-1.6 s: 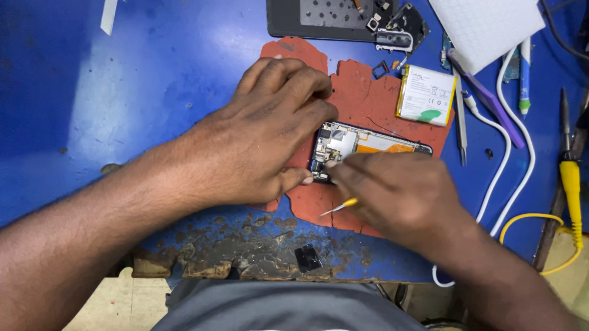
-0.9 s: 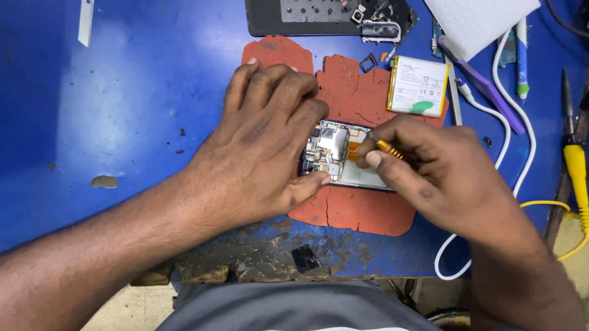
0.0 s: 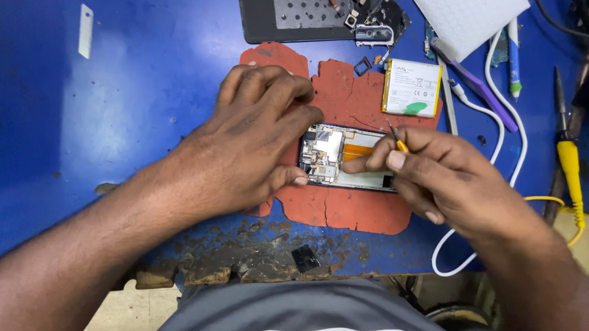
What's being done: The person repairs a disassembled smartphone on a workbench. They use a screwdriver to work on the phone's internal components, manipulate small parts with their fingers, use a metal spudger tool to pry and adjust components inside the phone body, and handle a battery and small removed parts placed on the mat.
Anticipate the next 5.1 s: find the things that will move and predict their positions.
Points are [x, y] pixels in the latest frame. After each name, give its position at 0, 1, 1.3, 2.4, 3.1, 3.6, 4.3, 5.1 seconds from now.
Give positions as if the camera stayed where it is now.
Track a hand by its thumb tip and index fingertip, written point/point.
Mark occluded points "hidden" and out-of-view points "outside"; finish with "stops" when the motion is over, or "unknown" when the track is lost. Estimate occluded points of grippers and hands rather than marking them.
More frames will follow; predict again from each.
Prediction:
yellow precision screwdriver: [401, 146] [389, 164] [390, 162] outside [464, 67] [405, 135] [352, 172] [354, 194]
opened smartphone body: [354, 158] [353, 161] [356, 162] [359, 169] [356, 164] [358, 160] stops
phone motherboard: [325, 150] [328, 151] [329, 150] outside outside stops
left hand: [300, 188]/[316, 118] [299, 186]/[315, 118] [298, 187]/[317, 119] [299, 201]/[315, 119] [294, 194]/[314, 119] [317, 197]/[318, 117] [292, 170]/[317, 118] [295, 176]/[320, 121]
right hand: [396, 153]/[374, 169] [358, 180]/[354, 150] [344, 176]/[357, 132] outside [443, 64]/[462, 57] [409, 141]/[437, 110] [353, 179]/[358, 162] [348, 210]/[336, 213]

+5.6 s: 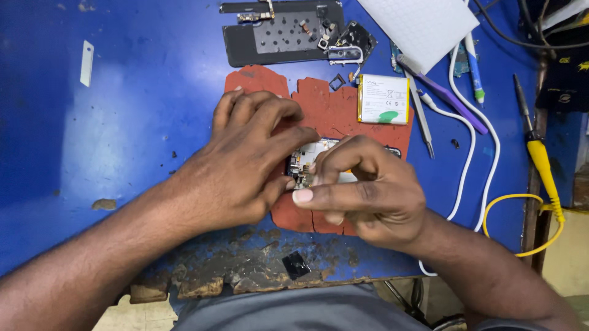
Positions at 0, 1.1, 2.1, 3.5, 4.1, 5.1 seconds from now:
yellow precision screwdriver: hidden [311, 186] hidden hidden [343, 175] hidden
opened smartphone body: [339, 164] [331, 163] [332, 161] [330, 161] [334, 168] [319, 153]
left hand: [279, 179]/[309, 136] [292, 203]/[296, 175] [287, 191]/[294, 175] [286, 188]/[293, 172] [285, 182]/[285, 172] [279, 170]/[281, 161]
right hand: [317, 200]/[302, 193] [340, 178]/[320, 178] [321, 194]/[311, 185] [320, 191]/[306, 189] [354, 165]/[358, 149] [316, 182]/[288, 179]

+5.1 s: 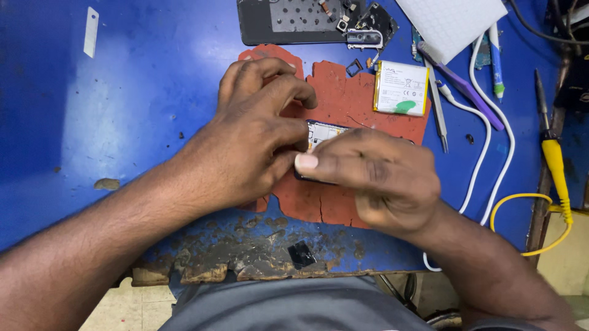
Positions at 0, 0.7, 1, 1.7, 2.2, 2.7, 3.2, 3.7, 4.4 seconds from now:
yellow precision screwdriver: hidden hidden hidden [340, 157] [334, 155] [319, 158] hidden hidden [326, 156]
opened smartphone body: [336, 140] [345, 169] [343, 153] [347, 158] [346, 159] [342, 153] [344, 152] [337, 145] [339, 151]
left hand: [293, 156]/[295, 146] [291, 156]/[297, 145] [294, 149]/[297, 140] [305, 165]/[307, 154] [297, 153]/[297, 142] [298, 154]/[295, 143] [296, 156]/[295, 145] [285, 200]/[291, 207] [266, 214]/[277, 199]
right hand: [334, 170]/[309, 164] [356, 160]/[326, 148] [352, 159]/[327, 144] [364, 150]/[374, 137] [353, 151]/[356, 126] [331, 170]/[332, 158] [343, 165]/[324, 154] [343, 162]/[327, 156] [330, 166]/[325, 165]

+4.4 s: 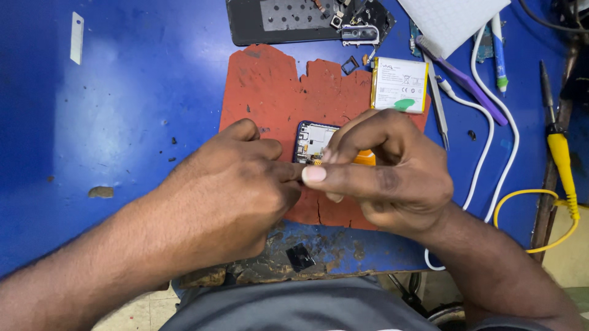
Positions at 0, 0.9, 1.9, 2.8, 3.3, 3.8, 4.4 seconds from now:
yellow precision screwdriver: [318, 163] hidden [390, 154] [383, 167] [390, 174] [445, 137] hidden
opened smartphone body: [336, 152] [337, 161] [352, 162] [352, 162] [352, 162] [352, 162] [332, 157]
left hand: [260, 220]/[271, 205] [258, 215]/[270, 200] [295, 158]/[291, 145] [230, 27]/[227, 21] [233, 28]/[231, 30] [174, 13]/[177, 16] [280, 163]/[282, 153]
right hand: [323, 172]/[314, 174] [352, 165]/[317, 154] [408, 135]/[428, 117] [399, 156]/[422, 147] [394, 165]/[423, 156] [422, 124]/[435, 101] [329, 164]/[323, 147]

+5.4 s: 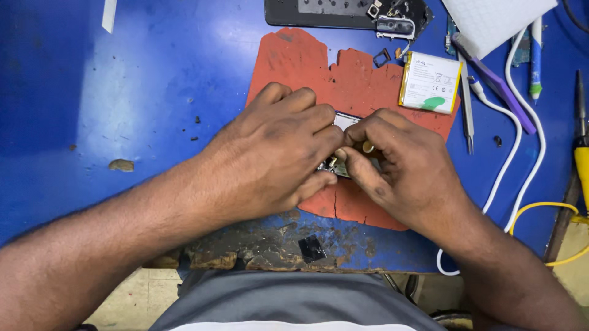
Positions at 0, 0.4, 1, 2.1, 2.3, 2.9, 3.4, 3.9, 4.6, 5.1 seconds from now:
yellow precision screwdriver: [367, 147] [371, 148] [364, 158] [364, 168] [364, 173] [378, 160] [385, 162] [391, 162] [410, 141] [410, 137]
opened smartphone body: [350, 147] [353, 148] [365, 152] [377, 145] [374, 146] [360, 147] [363, 147] [371, 148] [377, 149] [377, 149]
small metal flex cable component: [335, 160] [333, 158] [327, 159] [330, 160] [331, 159] [336, 157] [338, 158] [342, 157] stops
left hand: [328, 184]/[327, 149] [318, 159]/[324, 148] [312, 162]/[322, 142] [314, 165]/[321, 145] [314, 166]/[322, 146] [323, 163]/[322, 146] [327, 164]/[326, 146] [332, 171]/[332, 147] [330, 155]/[330, 138] [327, 155]/[337, 150]
right hand: [345, 155]/[353, 142] [346, 160]/[353, 144] [333, 175]/[343, 144] [333, 171]/[347, 143] [334, 169]/[351, 142] [345, 166]/[356, 138] [345, 167]/[362, 137] [349, 168]/[367, 140] [366, 157]/[381, 130] [368, 154]/[380, 131]

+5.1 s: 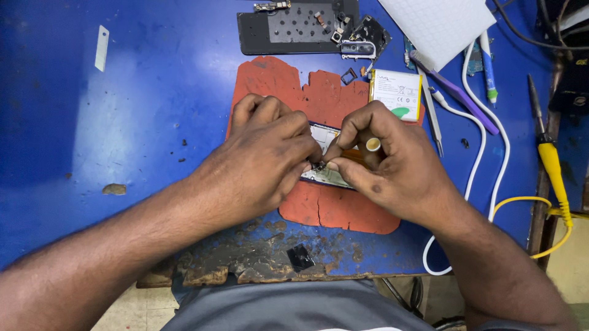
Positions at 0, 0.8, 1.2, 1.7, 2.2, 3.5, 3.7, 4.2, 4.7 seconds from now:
yellow precision screwdriver: [373, 144] [363, 169] [375, 166] [397, 136] [422, 131] [375, 133] [368, 136] [345, 151] [335, 154]
small metal flex cable component: [318, 165] [312, 174] [310, 173] [320, 150] [264, 74] [257, 71] stops
left hand: [302, 166]/[310, 160] [304, 174]/[309, 167] [300, 170]/[308, 161] [309, 158]/[304, 150] [253, 87]/[244, 87] [288, 177]/[306, 122] [299, 165]/[307, 119] [305, 180]/[304, 120] [305, 179]/[305, 119]
right hand: [339, 163]/[346, 141] [331, 185]/[339, 161] [339, 180]/[347, 156] [344, 147]/[363, 126] [373, 120]/[385, 108] [369, 138]/[405, 109] [367, 144]/[402, 110] [342, 158]/[364, 134] [330, 160]/[353, 139]

